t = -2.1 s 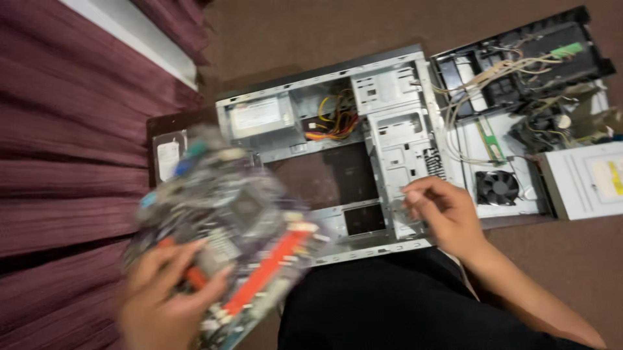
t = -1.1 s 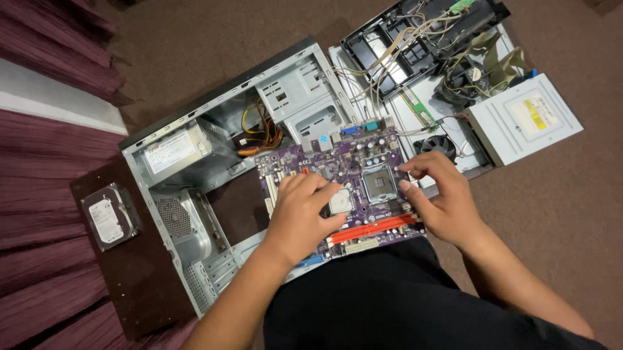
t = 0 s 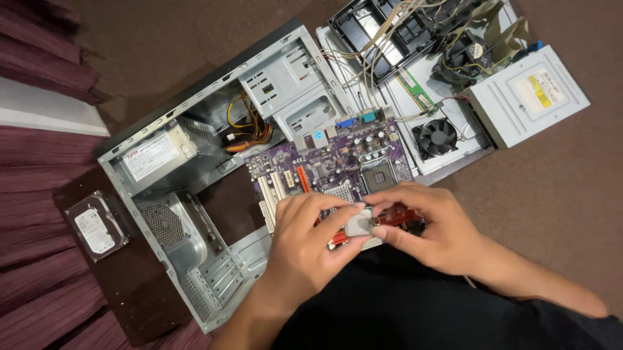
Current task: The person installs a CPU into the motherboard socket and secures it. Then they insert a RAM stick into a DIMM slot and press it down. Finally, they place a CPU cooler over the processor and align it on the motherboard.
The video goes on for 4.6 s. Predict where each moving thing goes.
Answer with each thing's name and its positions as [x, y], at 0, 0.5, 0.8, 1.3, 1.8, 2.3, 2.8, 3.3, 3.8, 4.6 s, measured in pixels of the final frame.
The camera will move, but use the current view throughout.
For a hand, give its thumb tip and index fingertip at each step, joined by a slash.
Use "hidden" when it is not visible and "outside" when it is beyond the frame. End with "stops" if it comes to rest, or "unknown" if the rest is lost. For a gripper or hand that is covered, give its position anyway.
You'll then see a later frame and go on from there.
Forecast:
square silver CPU: [359, 223] [370, 244] [377, 272] [398, 190] [376, 180] [373, 183] [371, 186] [374, 181] stops
left hand: [366, 232]/[358, 212] [374, 266]/[364, 213] [379, 291]/[376, 199] [339, 261]/[315, 182] [302, 207]/[267, 170] [298, 208]/[277, 176] stops
right hand: [376, 230]/[366, 200] [388, 268]/[365, 213] [393, 286]/[361, 258] [399, 213]/[393, 178] [388, 193]/[378, 165] [384, 193]/[379, 167] [389, 195]/[378, 171] [387, 194]/[378, 166] stops

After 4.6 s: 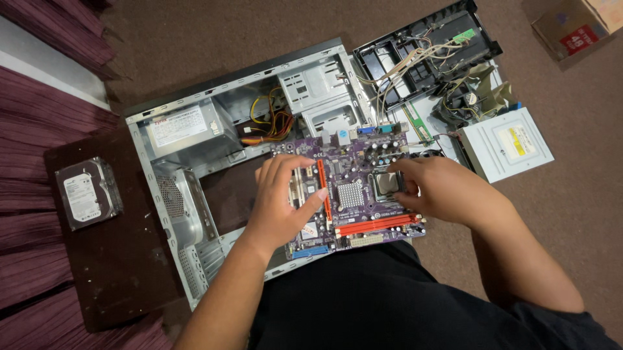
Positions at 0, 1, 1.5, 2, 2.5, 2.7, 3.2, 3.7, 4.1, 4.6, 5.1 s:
left hand: [324, 193]/[310, 165] [324, 192]/[311, 167] [324, 193]/[311, 166] [324, 194]/[311, 167] [324, 193]/[311, 166] [327, 194]/[313, 167] [379, 215]/[374, 202] [380, 226]/[381, 220] [382, 223]/[381, 222] [384, 221]/[380, 221] [375, 195]/[371, 195]
right hand: [401, 199]/[394, 174] [387, 194]/[389, 179] [386, 194]/[387, 182] [382, 201]/[380, 178] [387, 195]/[379, 184] [386, 189]/[377, 177] [395, 217]/[382, 206] [405, 208]/[395, 201] [387, 197]/[401, 183] [388, 197]/[393, 183] [391, 196]/[397, 168]

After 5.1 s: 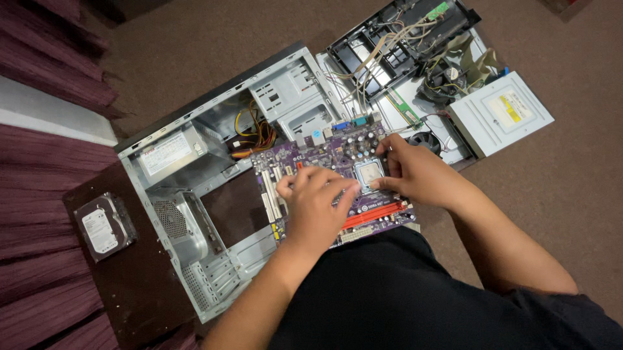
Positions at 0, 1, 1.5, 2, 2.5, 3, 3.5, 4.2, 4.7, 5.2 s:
left hand: [356, 186]/[354, 187] [347, 178]/[322, 161] [347, 179]/[322, 161] [346, 177]/[323, 163] [342, 178]/[317, 161] [343, 177]/[318, 168] [276, 194]/[236, 175] [273, 201]/[267, 192] [284, 204]/[273, 193] [277, 200]/[253, 190]
right hand: [377, 185]/[380, 156] [376, 189]/[381, 159] [377, 188]/[380, 159] [378, 188]/[381, 161] [379, 188]/[382, 161] [377, 188]/[382, 161] [384, 179]/[386, 157] [383, 178]/[387, 152] [388, 169]/[389, 150] [405, 113]/[408, 107]

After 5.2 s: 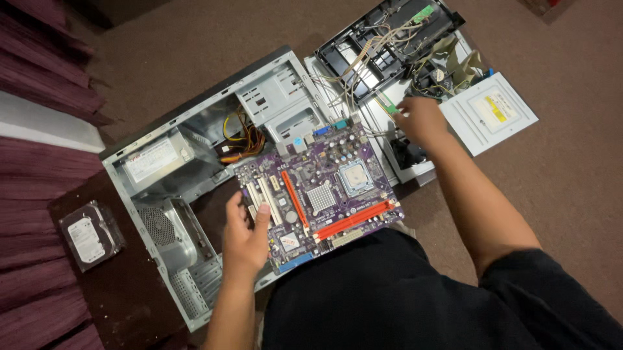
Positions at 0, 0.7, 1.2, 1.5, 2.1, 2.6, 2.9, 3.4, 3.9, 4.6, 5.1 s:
green RAM stick: [390, 109] [387, 110] [389, 109] [406, 86] [343, 223] [338, 225] [367, 198] [401, 203] [400, 201] [351, 224] [348, 226]
left hand: [266, 204]/[242, 194] [259, 207]/[239, 195] [261, 205]/[242, 195] [263, 207]/[242, 196] [289, 232]/[293, 211] [315, 230]/[314, 226] [315, 238]/[286, 203] [311, 243]/[271, 198] [309, 243]/[272, 201] [306, 243]/[265, 198] [302, 235]/[267, 197]
right hand: [393, 114]/[395, 108] [381, 127]/[397, 119] [386, 125]/[398, 119] [392, 100]/[405, 93] [361, 225]/[355, 216] [358, 224]/[350, 216] [377, 202]/[369, 199] [417, 206]/[411, 205] [416, 206]/[406, 202] [368, 219]/[362, 219] [367, 219]/[359, 223]

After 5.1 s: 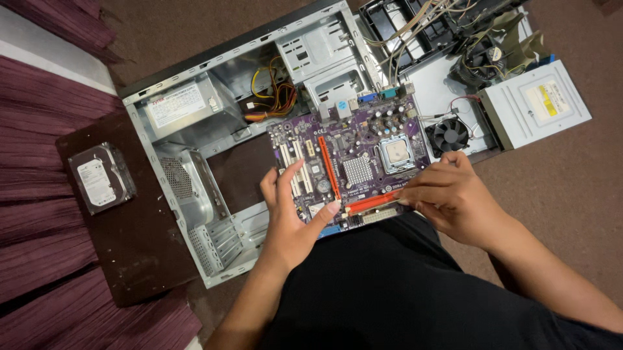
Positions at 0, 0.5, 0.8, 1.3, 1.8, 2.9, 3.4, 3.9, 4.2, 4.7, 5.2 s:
green RAM stick: [394, 203] [393, 202] [393, 203] [393, 203] [392, 203] [403, 193] [411, 190] [399, 199] [389, 204] stops
left hand: [338, 206]/[301, 161] [337, 205]/[302, 162] [336, 206]/[301, 162] [336, 208]/[302, 164] [336, 205]/[301, 163] [327, 202]/[299, 164] stops
right hand: [408, 198]/[399, 201] [408, 199]/[400, 201] [406, 199]/[397, 200] [408, 198]/[398, 200] [406, 197]/[395, 197] [423, 197]/[411, 187] [429, 194]/[420, 183] [417, 200]/[407, 189] [413, 205]/[400, 195] [409, 205]/[398, 199] [407, 205]/[397, 199]

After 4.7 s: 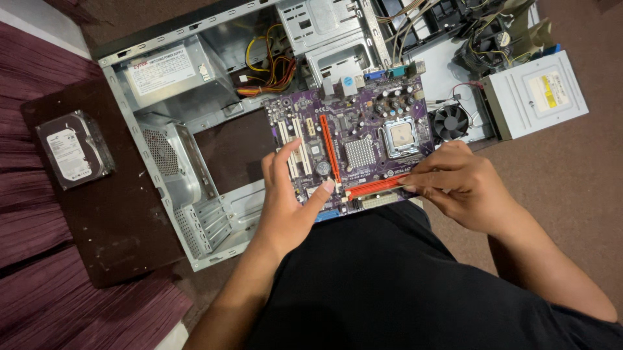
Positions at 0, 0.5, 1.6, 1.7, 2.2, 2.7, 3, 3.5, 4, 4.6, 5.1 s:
left hand: [327, 184]/[299, 144] [326, 184]/[300, 145] [362, 197]/[305, 142] [364, 196]/[305, 141] [363, 194]/[304, 141] [364, 192]/[305, 142] [363, 194]/[304, 142] [363, 197]/[303, 145] [360, 196]/[306, 144] stops
right hand: [413, 191]/[402, 184] [411, 191]/[402, 184] [408, 189]/[399, 187] [407, 190]/[399, 184] [439, 166]/[442, 132] [425, 178]/[429, 137] [425, 179]/[430, 138] [425, 183]/[428, 140] [432, 174]/[430, 145] [427, 184]/[415, 160] [431, 179]/[434, 131]

